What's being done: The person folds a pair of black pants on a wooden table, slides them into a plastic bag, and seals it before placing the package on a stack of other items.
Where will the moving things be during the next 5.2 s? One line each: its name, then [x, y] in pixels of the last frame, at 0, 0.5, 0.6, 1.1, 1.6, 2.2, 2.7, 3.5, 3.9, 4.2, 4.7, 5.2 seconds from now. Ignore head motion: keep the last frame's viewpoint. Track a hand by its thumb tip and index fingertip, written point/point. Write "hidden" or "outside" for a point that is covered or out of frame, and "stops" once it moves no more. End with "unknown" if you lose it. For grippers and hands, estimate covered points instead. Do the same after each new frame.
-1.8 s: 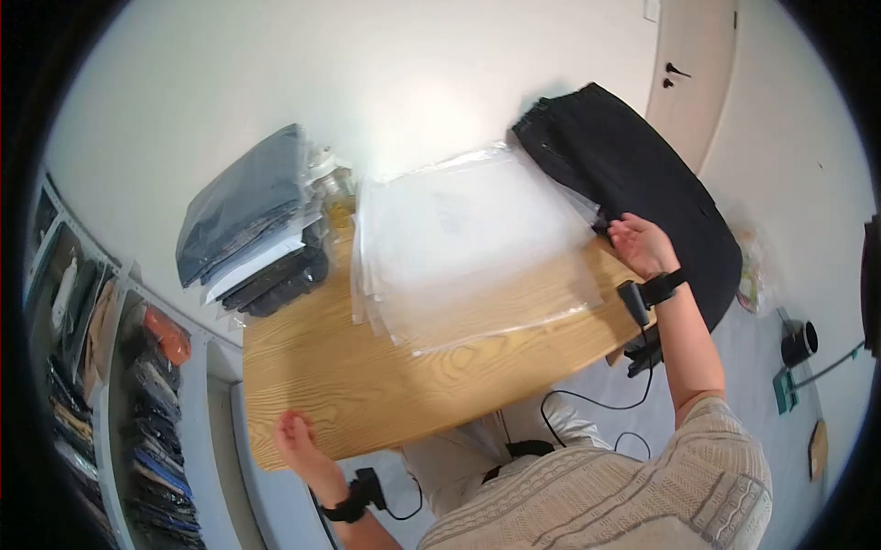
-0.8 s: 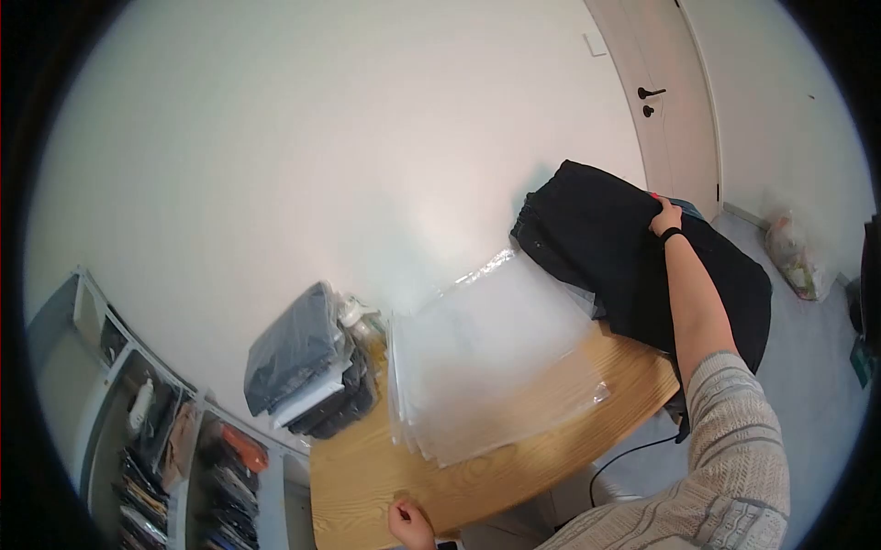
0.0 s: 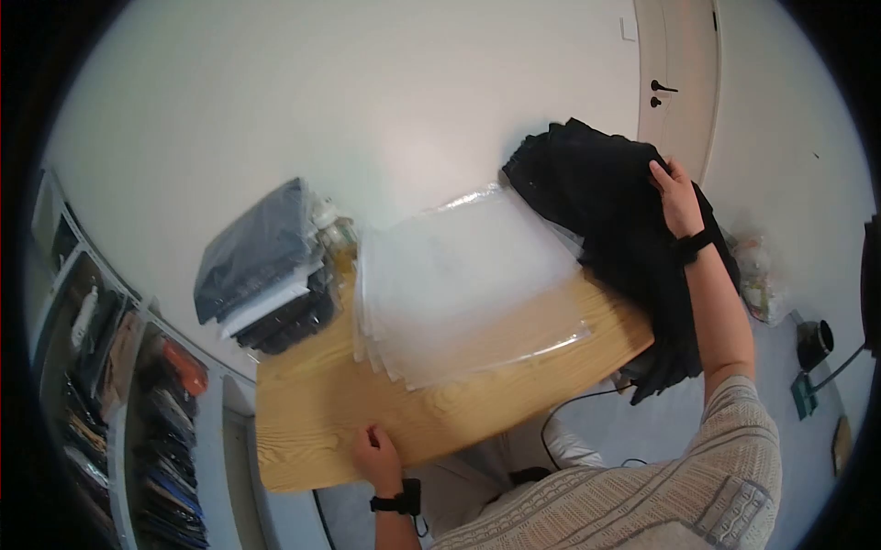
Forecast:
black cargo pants: [636, 227] [607, 285] [610, 286] [618, 299] [610, 285] [638, 277] [598, 279] [441, 397] [412, 372] [422, 369] [442, 385] [442, 391]
left hand: [376, 429]/[375, 428] [376, 430]/[376, 428] [377, 429]/[376, 426] [395, 361]/[390, 343] [544, 269]/[520, 252] [581, 219]/[571, 208] [605, 237]/[564, 193] [225, 454]/[217, 437] [273, 407]/[275, 408] [275, 467]/[266, 457] [322, 509]/[305, 503] [326, 502]/[306, 506]
right hand: [652, 161]/[648, 162] [557, 369]/[567, 360] [555, 385]/[556, 372] [689, 302]/[681, 291] [676, 316]/[683, 291] [678, 318]/[683, 290] [721, 320]/[746, 313] [690, 157]/[680, 119] [506, 229]/[500, 211] [609, 359]/[595, 347] [588, 443]/[576, 419] [663, 387]/[660, 374]

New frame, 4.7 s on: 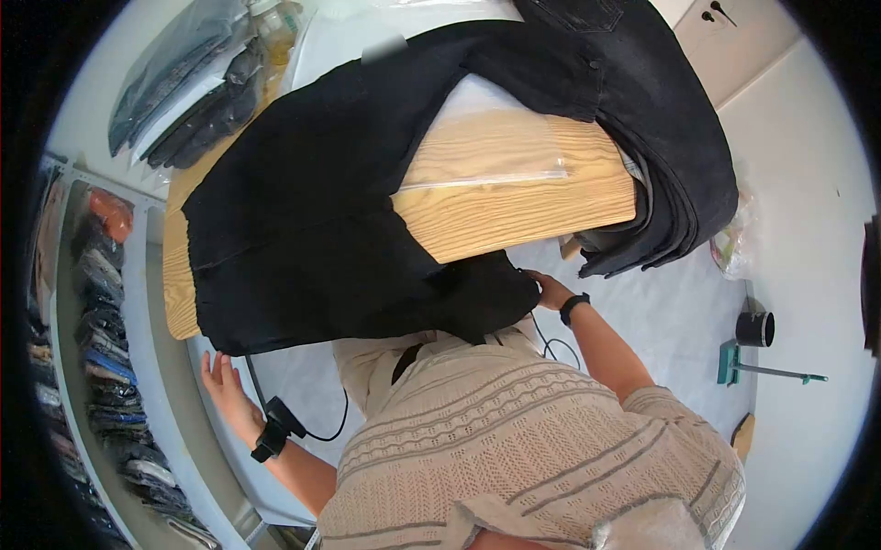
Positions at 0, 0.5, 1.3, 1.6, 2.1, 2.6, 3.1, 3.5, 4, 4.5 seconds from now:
black cargo pants: [372, 199] [367, 206] [347, 138] [387, 191] [384, 185] [397, 165] [399, 184] [383, 201] [366, 209] [357, 205]
left hand: [221, 359]/[207, 351] [227, 348]/[211, 354] [104, 284]/[111, 273] [184, 314]/[187, 310] [189, 315]/[187, 316] [189, 312]/[185, 311] [188, 311]/[186, 312] [187, 352]/[188, 341] [204, 310]/[182, 292] [205, 321]/[171, 289]
right hand: [525, 305]/[517, 272] [635, 279]/[637, 263] [769, 76]/[765, 38] [646, 228]/[624, 193] [571, 88]/[601, 75] outside [432, 165]/[414, 128] [416, 229]/[412, 205] [354, 248]/[364, 231] [343, 239]/[343, 218]

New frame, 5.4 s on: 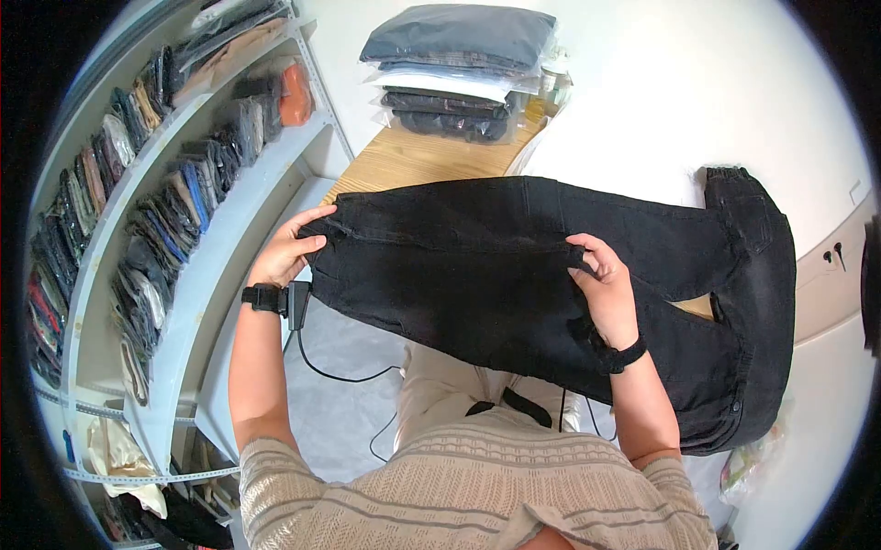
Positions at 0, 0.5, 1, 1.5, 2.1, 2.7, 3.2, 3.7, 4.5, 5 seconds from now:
black cargo pants: [523, 272] [526, 279] [558, 282] [585, 299] [626, 308] [619, 283] [640, 235] [640, 211] [574, 270] [580, 272]
left hand: [327, 243]/[333, 210] [333, 282]/[346, 222] [304, 181]/[304, 156] [342, 191]/[355, 133] [528, 262]/[541, 247] [473, 203]/[496, 184] [363, 137]/[341, 101] [417, 58]/[419, 39] [397, 199]/[388, 197] [399, 173]/[389, 159]
right hand: [571, 276]/[567, 241] [572, 274]/[567, 240] [619, 253]/[622, 229] [584, 244]/[597, 230] [685, 325]/[691, 301] [706, 299]/[709, 293] [795, 293]/[803, 280] [790, 259]/[800, 246] [741, 374]/[748, 358] [764, 376]/[770, 363]

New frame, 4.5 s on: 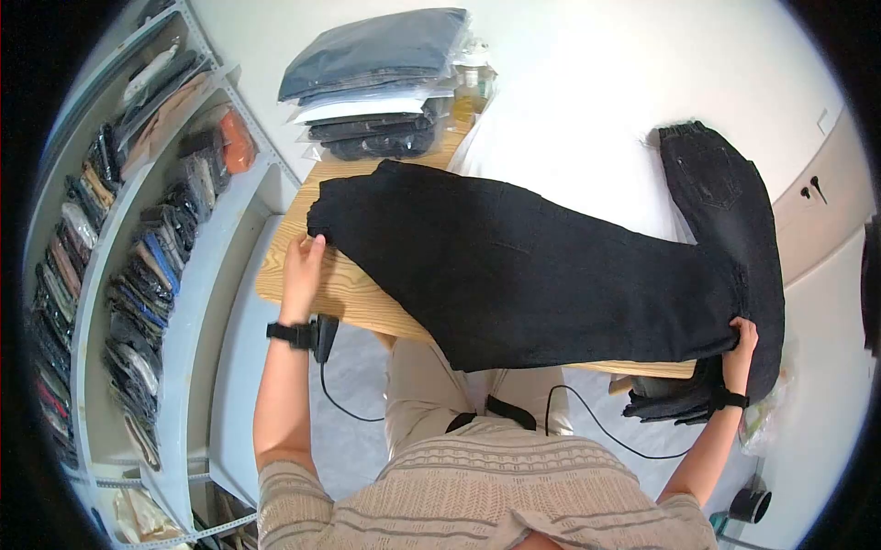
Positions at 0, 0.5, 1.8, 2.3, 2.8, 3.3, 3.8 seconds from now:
black cargo pants: [516, 275] [519, 279] [516, 273] [529, 284] [539, 271] [516, 291] [514, 278]
left hand: [327, 240]/[321, 237] [325, 212]/[315, 200] [317, 180]/[333, 165] [366, 193]/[388, 175] [341, 177]/[344, 168] [307, 184]/[298, 184] [328, 216]/[317, 203]
right hand: [730, 341]/[734, 323] [755, 341]/[759, 326] [752, 336]/[760, 328] [745, 337]/[756, 327] [772, 329]/[781, 326] [747, 327]/[758, 325] [748, 327]/[758, 325]

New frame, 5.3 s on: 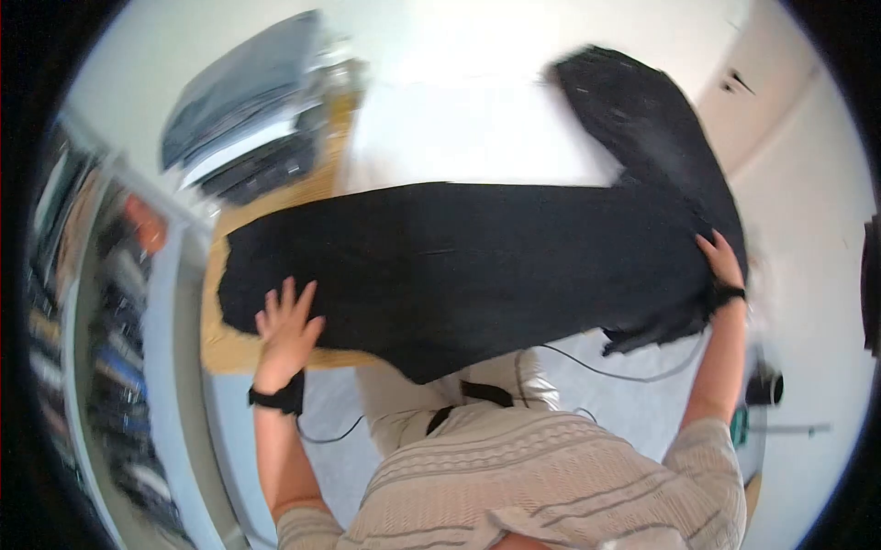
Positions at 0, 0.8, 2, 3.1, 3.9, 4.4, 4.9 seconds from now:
black cargo pants: [461, 268] [442, 282] [429, 290] [429, 266] [429, 264] [464, 262] [500, 257]
left hand: [318, 323]/[309, 286] [314, 320]/[307, 292] [402, 375]/[397, 356] [387, 309]/[377, 321] [381, 328]/[371, 296] [409, 299]/[399, 280] [413, 302]/[411, 282]
right hand: [699, 236]/[709, 229] [496, 372]/[470, 334] [489, 362]/[462, 335] [476, 303]/[487, 293] [452, 299]/[467, 296] [502, 304]/[507, 300] [569, 300]/[577, 302]

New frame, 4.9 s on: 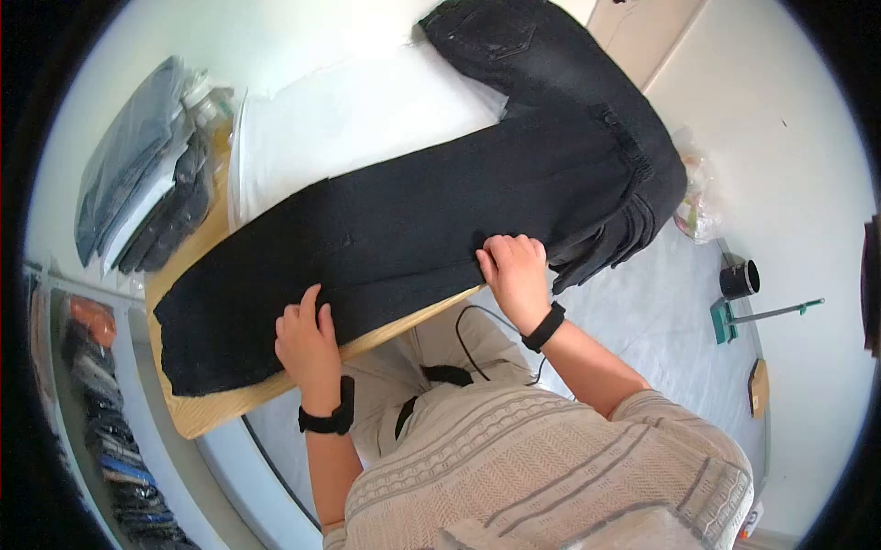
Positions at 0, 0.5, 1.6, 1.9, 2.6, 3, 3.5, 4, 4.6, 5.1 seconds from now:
black cargo pants: [392, 234] [396, 231] [315, 274] [309, 278] [306, 279] [301, 279] [302, 279] [311, 276] [306, 274] [391, 236]
left hand: [323, 309]/[314, 289] [322, 310]/[312, 291] [322, 311]/[311, 291] [321, 312]/[310, 292] [322, 311]/[311, 293] [318, 315]/[308, 291] [319, 315]/[301, 291] [198, 398]/[191, 401] [157, 355]/[158, 336] [434, 314]/[429, 265]
right hand: [482, 254]/[492, 253] [626, 184]/[650, 184] [401, 303]/[381, 257] [385, 290]/[368, 240] [372, 310]/[349, 264] [370, 312]/[342, 267] [357, 329]/[336, 279] unknown

